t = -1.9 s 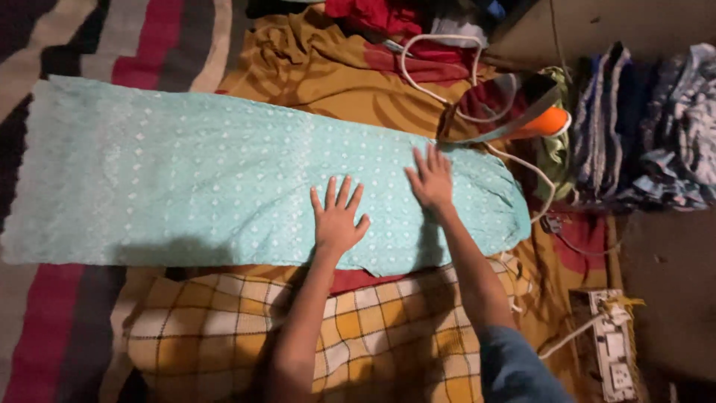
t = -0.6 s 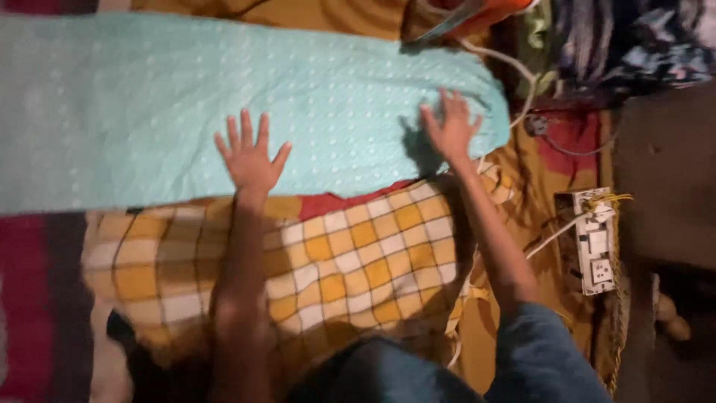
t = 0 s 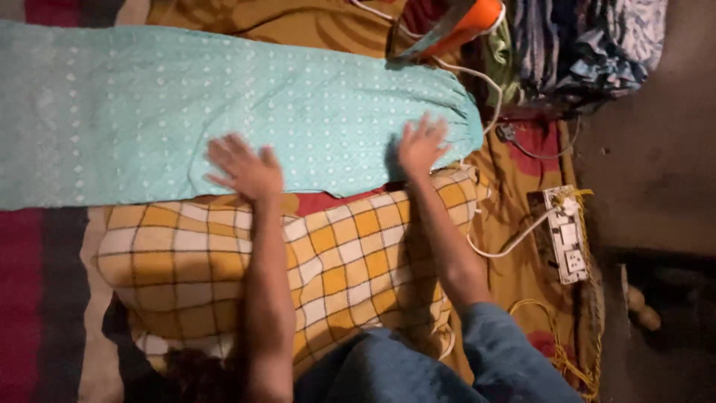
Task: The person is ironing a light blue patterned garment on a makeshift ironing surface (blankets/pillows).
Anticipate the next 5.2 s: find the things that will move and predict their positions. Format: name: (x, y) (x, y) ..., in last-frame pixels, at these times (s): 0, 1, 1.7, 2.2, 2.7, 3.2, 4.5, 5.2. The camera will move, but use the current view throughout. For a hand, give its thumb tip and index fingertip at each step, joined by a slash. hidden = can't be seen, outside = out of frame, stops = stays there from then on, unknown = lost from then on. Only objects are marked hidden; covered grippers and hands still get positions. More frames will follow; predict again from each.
left hand: (271, 147)/(236, 131) (25, 227)/(21, 222) outside (52, 205)/outside outside outside outside (17, 187)/outside
right hand: (398, 129)/(418, 114) (348, 154)/(357, 132) (349, 151)/(352, 130) (197, 104)/(187, 82) (48, 65)/(29, 32) (11, 101)/outside (143, 65)/(104, 5) (111, 134)/(90, 91)

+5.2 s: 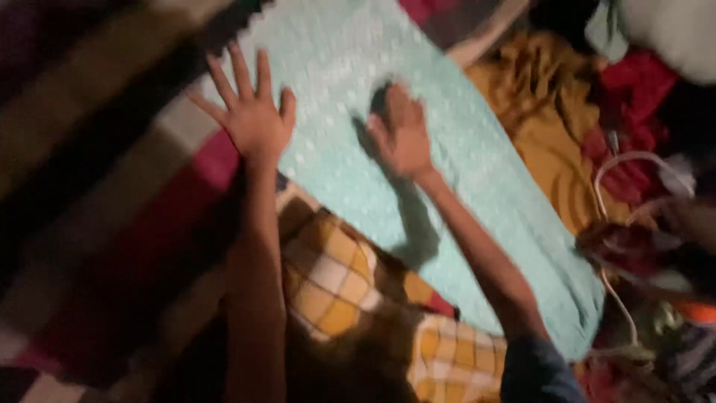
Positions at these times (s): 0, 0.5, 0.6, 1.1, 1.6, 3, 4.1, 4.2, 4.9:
left hand: (288, 98)/(265, 63) (291, 99)/(267, 61) (292, 94)/(268, 55) (302, 96)/(281, 59) (347, 102)/(318, 66) (465, 188)/(464, 137) (467, 184)/(467, 131) (466, 184)/(466, 132) (476, 184)/(474, 132)
right hand: (373, 125)/(393, 91) (437, 134)/(464, 106) (466, 136)/(498, 121) (494, 193)/(520, 175) (510, 240)/(537, 235) (571, 311)/(596, 314) (516, 272)/(540, 256) (566, 317)/(592, 312) (584, 364)/(601, 348)

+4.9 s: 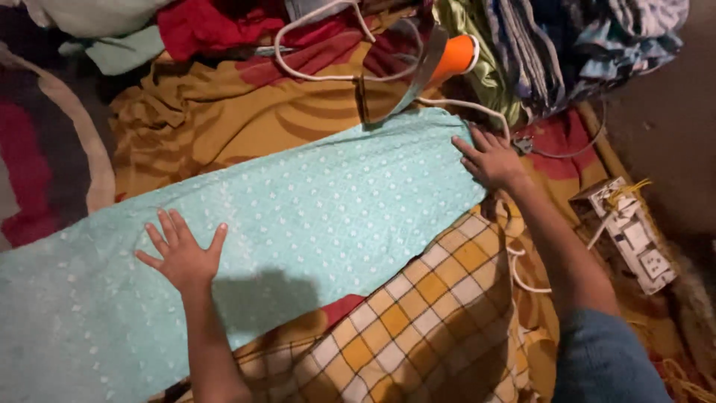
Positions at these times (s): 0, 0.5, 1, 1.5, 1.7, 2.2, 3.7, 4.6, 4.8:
left hand: (224, 224)/(168, 208) (224, 228)/(169, 212) (217, 243)/(163, 229) (445, 194)/(441, 165) (449, 190)/(448, 160) (363, 193)/(345, 160) (320, 205)/(289, 184) stops
right hand: (457, 164)/(449, 141) (412, 203)/(396, 181) (446, 183)/(437, 157) (459, 180)/(454, 152) (451, 172)/(444, 150) (455, 170)/(450, 147) (404, 153)/(406, 137) (353, 215)/(345, 185) (352, 214)/(345, 185)

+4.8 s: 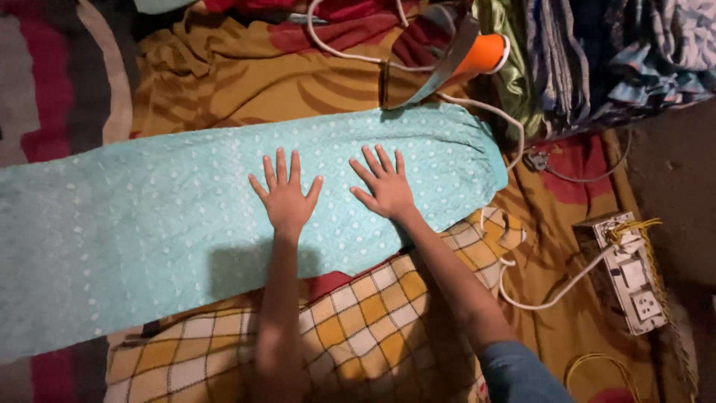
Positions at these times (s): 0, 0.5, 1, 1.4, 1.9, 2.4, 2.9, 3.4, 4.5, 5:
orange and white clothes iron: (447, 62) (447, 62) (447, 62) (447, 62) (460, 49) (430, 12) (456, 172) (453, 169) (452, 154) (468, 125)
left hand: (321, 180)/(294, 154) (320, 182)/(293, 156) (269, 187)/(240, 158) (370, 158)/(353, 132) (359, 128)/(353, 104) (339, 127)/(327, 107) (334, 127)/(306, 105) (335, 122)/(311, 101) (350, 131)/(322, 105) (403, 185)/(389, 152)
right hand: (352, 192)/(351, 162) (351, 192)/(351, 163) (420, 159)/(429, 135) (392, 171)/(393, 144) (468, 74)/(468, 59) outside (460, 177)/(467, 160) (465, 164)/(472, 156) (452, 151)/(465, 140) (470, 113)/(481, 108)

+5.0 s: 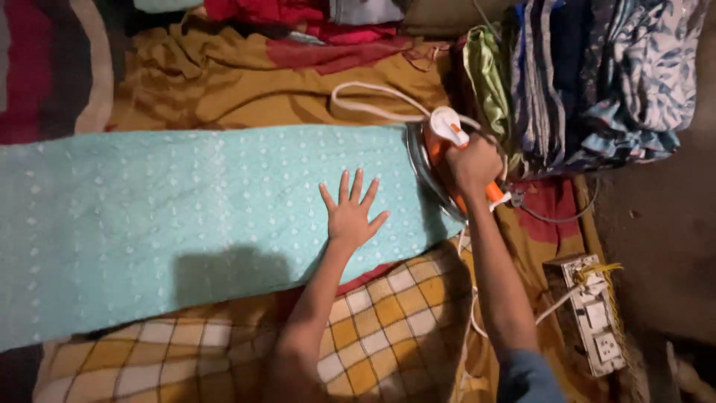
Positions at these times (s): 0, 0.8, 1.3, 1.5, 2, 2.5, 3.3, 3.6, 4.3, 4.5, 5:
orange and white clothes iron: (453, 160) (442, 180) (435, 167) (437, 185) (419, 147) (416, 155) (412, 176) (412, 152) (399, 191) (400, 180) (405, 182)
left hand: (385, 210)/(374, 176) (386, 211)/(377, 178) (382, 212)/(373, 178) (381, 207)/(372, 174) (381, 209)/(372, 173) (365, 171)/(359, 145) (365, 192)/(355, 130) (354, 188)/(343, 132) (347, 193)/(338, 125) (352, 196)/(336, 135) (382, 245)/(368, 203)
right hand: (457, 149)/(467, 146) (438, 164)/(455, 157) (431, 151)/(448, 147) (432, 172)/(449, 164) (421, 134)/(438, 125) (415, 136)/(430, 137) (411, 166)/(426, 156) (409, 140)/(427, 125) (402, 188)/(414, 173) (403, 174)/(415, 163) (409, 177)/(419, 161)

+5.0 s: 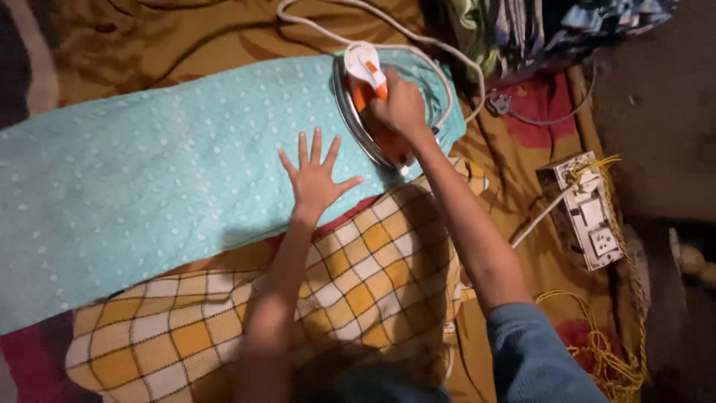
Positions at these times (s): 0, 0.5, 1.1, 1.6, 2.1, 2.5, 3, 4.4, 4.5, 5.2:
orange and white clothes iron: (375, 105) (369, 127) (345, 120) (334, 108) (322, 149) (307, 122) (320, 159) (327, 181) (321, 182) (278, 101)
left hand: (362, 175)/(338, 135) (336, 183)/(306, 143) (280, 166)/(246, 133) (268, 163)/(229, 137) (277, 185)/(231, 138) (278, 195)/(230, 136) (271, 205)/(227, 134) (256, 204)/(225, 133) (247, 202)/(226, 134) (194, 210)/(132, 153)
right hand: (377, 98)/(384, 78) (369, 118)/(366, 104) (349, 120)/(349, 103) (335, 98)/(337, 84) (323, 146)/(320, 132) (301, 111)/(310, 100) (323, 161)/(318, 146) (329, 182)/(325, 165) (323, 180)/(319, 165) (280, 90)/(279, 80)

